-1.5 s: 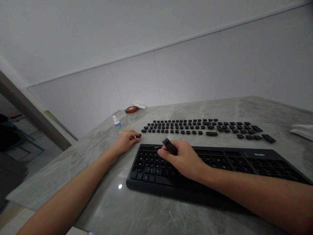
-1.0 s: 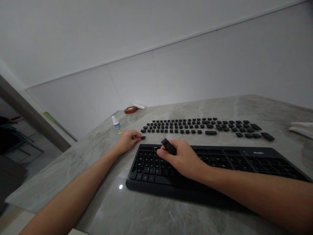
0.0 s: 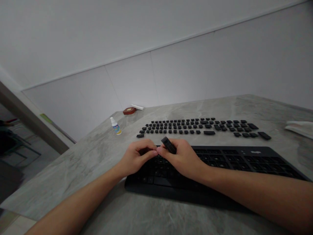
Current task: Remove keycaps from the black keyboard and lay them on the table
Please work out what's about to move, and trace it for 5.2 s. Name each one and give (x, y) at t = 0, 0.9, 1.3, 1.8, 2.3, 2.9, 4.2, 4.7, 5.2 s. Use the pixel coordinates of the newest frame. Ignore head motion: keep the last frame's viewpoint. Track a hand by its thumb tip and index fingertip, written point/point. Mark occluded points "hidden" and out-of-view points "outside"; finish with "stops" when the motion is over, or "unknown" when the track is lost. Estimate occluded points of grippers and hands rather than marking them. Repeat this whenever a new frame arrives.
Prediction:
black prying tool: (169, 145) (168, 148) (167, 149) (167, 149) (167, 149) (167, 150) (166, 152) stops
thin metal stabilizer wire: (149, 157) (138, 172) (139, 171) (139, 170) hidden hidden hidden hidden hidden
left hand: (157, 153)/(156, 156) (133, 169)/(136, 173) (135, 168)/(135, 173) (136, 168)/(136, 172) (137, 169)/(135, 172) (137, 170)/(140, 176) (137, 170)/(140, 176) (137, 174)/(137, 182) (138, 170)/(137, 179)
right hand: (159, 149)/(166, 157) (158, 150)/(170, 159) (158, 151)/(169, 159) (157, 151)/(169, 159) (158, 152)/(169, 159) (158, 152)/(170, 160) (157, 154)/(168, 163) stops

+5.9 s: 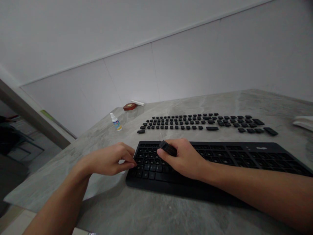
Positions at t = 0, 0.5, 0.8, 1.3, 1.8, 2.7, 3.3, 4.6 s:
black prying tool: (168, 148) (168, 149) (173, 152) (163, 148) (159, 156) (157, 157) (159, 150) (157, 146)
left hand: (136, 165)/(133, 174) (140, 165)/(137, 174) (155, 162)/(156, 158) (151, 144)/(154, 140) (151, 162)/(150, 163) (151, 170)/(147, 174) (149, 167)/(147, 172) (143, 160)/(145, 164)
right hand: (159, 151)/(169, 159) (158, 151)/(169, 159) (161, 138)/(164, 154) (151, 156)/(157, 159) (151, 166)/(157, 167) (156, 147)/(156, 145) (159, 136)/(159, 142) (154, 145)/(164, 141)

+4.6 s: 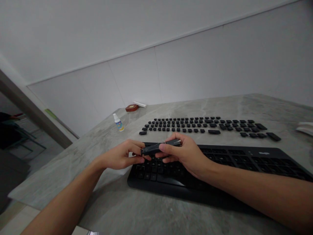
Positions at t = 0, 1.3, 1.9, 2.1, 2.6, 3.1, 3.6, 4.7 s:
black prying tool: (159, 148) (159, 149) (159, 150) (158, 150) (156, 151) (155, 153) (155, 153) (157, 149)
left hand: (146, 161)/(148, 165) (148, 163)/(135, 170) (148, 165)/(143, 171) (148, 165)/(141, 173) (144, 166)/(140, 170) (143, 166)/(132, 171) (144, 166)/(135, 169) (151, 167)/(146, 168)
right hand: (158, 146)/(167, 143) (155, 147)/(166, 145) (154, 147)/(166, 145) (154, 147)/(166, 146) (153, 148)/(164, 147) (150, 151)/(161, 149) (150, 152)/(161, 149) (156, 144)/(164, 140)

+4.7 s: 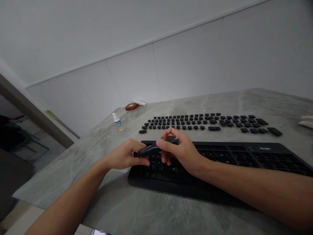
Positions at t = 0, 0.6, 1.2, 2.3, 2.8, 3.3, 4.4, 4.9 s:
black prying tool: (156, 147) (158, 149) (156, 155) (164, 162) (165, 158) (161, 144) (168, 156) (163, 171)
left hand: (150, 164)/(146, 166) (150, 169)/(144, 173) (149, 170)/(146, 177) (148, 168)/(149, 171) (149, 166)/(149, 171) (149, 164)/(149, 167) unknown
right hand: (155, 141)/(163, 138) (156, 146)/(161, 138) (153, 152)/(156, 146) (156, 173)/(154, 167) (154, 171)/(151, 170) (149, 152)/(151, 155) (145, 171)/(160, 176) (144, 188)/(149, 184)

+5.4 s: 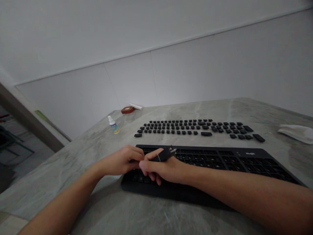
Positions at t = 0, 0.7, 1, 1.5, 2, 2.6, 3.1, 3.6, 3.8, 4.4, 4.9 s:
black prying tool: (162, 156) (161, 163) (162, 163) (163, 163) (168, 149) (174, 174) (174, 178) (177, 180) (177, 182) stops
small black keycap: hidden hidden hidden hidden (147, 168) (142, 137) (146, 135) stops
left hand: (144, 165)/(144, 174) (144, 171)/(141, 172) (145, 172)/(141, 178) (144, 174)/(142, 178) (145, 173)/(151, 176) (142, 137)/(142, 137) (147, 137)/(146, 137) (144, 136)/(145, 134) (144, 136)/(146, 133) (139, 135)/(141, 137) (144, 136)/(145, 134)
right hand: (139, 166)/(148, 175) (138, 171)/(147, 182) (140, 169)/(148, 181) (141, 166)/(149, 180) (147, 155)/(156, 167) (148, 169)/(162, 177) (149, 172)/(163, 180) (149, 174)/(163, 183) (148, 176)/(163, 183) (149, 177)/(165, 185) (148, 178)/(165, 185)

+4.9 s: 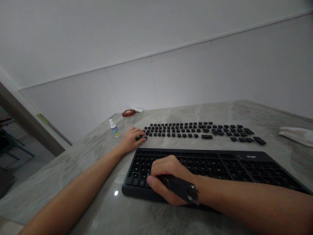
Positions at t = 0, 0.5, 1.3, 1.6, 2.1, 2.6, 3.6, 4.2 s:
black prying tool: (179, 187) (180, 189) (180, 190) (180, 190) (181, 190) (180, 193) (178, 179) (172, 171)
left hand: (145, 139)/(146, 137) (146, 139)/(148, 134) (148, 140)/(149, 135) (148, 140)/(149, 135) (148, 141)/(148, 134) (146, 139)/(147, 139) (147, 164)/(148, 166) (147, 180)/(146, 181)
right hand: (150, 182)/(166, 189) (151, 182)/(167, 190) (150, 182)/(167, 189) (150, 183)/(166, 190) (151, 184)/(166, 191) (150, 184)/(165, 191) (157, 182)/(155, 189) (157, 181)/(151, 182)

